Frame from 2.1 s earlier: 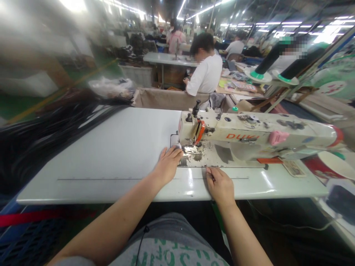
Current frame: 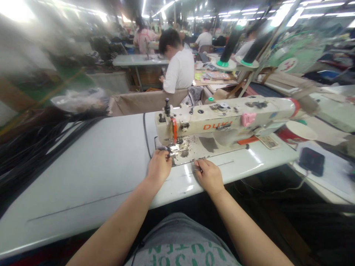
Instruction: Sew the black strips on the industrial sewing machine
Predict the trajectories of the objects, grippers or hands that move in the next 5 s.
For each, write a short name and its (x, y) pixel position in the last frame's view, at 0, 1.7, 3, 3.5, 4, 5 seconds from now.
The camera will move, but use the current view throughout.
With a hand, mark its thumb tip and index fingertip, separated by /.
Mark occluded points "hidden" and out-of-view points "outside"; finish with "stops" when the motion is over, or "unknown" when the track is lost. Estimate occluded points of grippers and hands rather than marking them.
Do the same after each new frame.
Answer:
black strip: (146, 140) (172, 173) (172, 175) (175, 176) (174, 177) (179, 177)
black strip: hidden hidden (281, 217) (322, 213) (217, 195) (202, 168)
small thread snips: (199, 168) (317, 212) (266, 220) hidden hidden (212, 184)
left hand: (168, 157)/(168, 155) (175, 176)/(172, 164) (174, 171)/(174, 163) (174, 172)/(174, 164) (165, 167)/(173, 161) (170, 166)/(176, 161)
right hand: (196, 163)/(196, 168) (307, 203)/(313, 206) (255, 212)/(257, 214) (289, 200)/(272, 200) (229, 190)/(223, 186) (201, 180)/(203, 185)

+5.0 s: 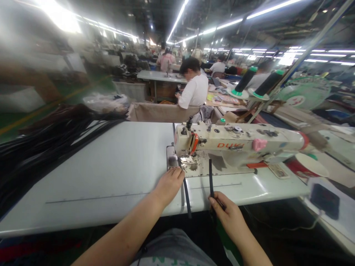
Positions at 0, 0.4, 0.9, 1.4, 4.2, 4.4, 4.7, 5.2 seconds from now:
black strip: (186, 191) (184, 181) (174, 130) (174, 129) (163, 137) (157, 140) (145, 146) (132, 154)
black strip: (211, 185) (206, 182) (205, 180) (204, 180) (190, 171) (189, 168) (183, 171) (183, 171)
small thread snips: (220, 203) (215, 197) (215, 196) (213, 196) (191, 185) (180, 181) (171, 181) (156, 177)
left hand: (179, 177)/(184, 173) (178, 177)/(184, 174) (178, 177)/(182, 174) (177, 171)/(181, 167) (165, 147)/(165, 148) unknown
right hand: (210, 197)/(210, 203) (207, 192)/(204, 187) (205, 190)/(202, 186) (205, 191)/(201, 187) (186, 186)/(187, 183) (176, 185)/(178, 187) (167, 172)/(165, 181) (153, 169)/(152, 180)

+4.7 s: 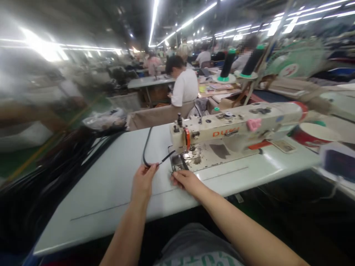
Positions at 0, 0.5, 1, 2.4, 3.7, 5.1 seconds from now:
black strip: (145, 152) (134, 162) (136, 161) hidden hidden hidden
black strip: (184, 163) (184, 163) (181, 163) (180, 159) (191, 182) (192, 182)
small thread snips: (177, 180) (162, 178) hidden hidden hidden hidden
left hand: (156, 164)/(153, 165) (148, 181)/(146, 180) (133, 185)/(136, 183) (9, 256)/outside (179, 173)/(185, 166) (176, 173)/(183, 167)
right hand: (171, 172)/(172, 180) (157, 172)/(159, 182) (190, 175)/(187, 164) (192, 179)/(188, 168) (221, 162)/(215, 153) (213, 167)/(207, 159)

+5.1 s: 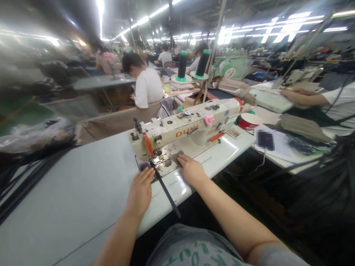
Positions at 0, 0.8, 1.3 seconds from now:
right hand: (183, 163)/(177, 157) (248, 166)/(241, 165) (275, 169)/(280, 170)

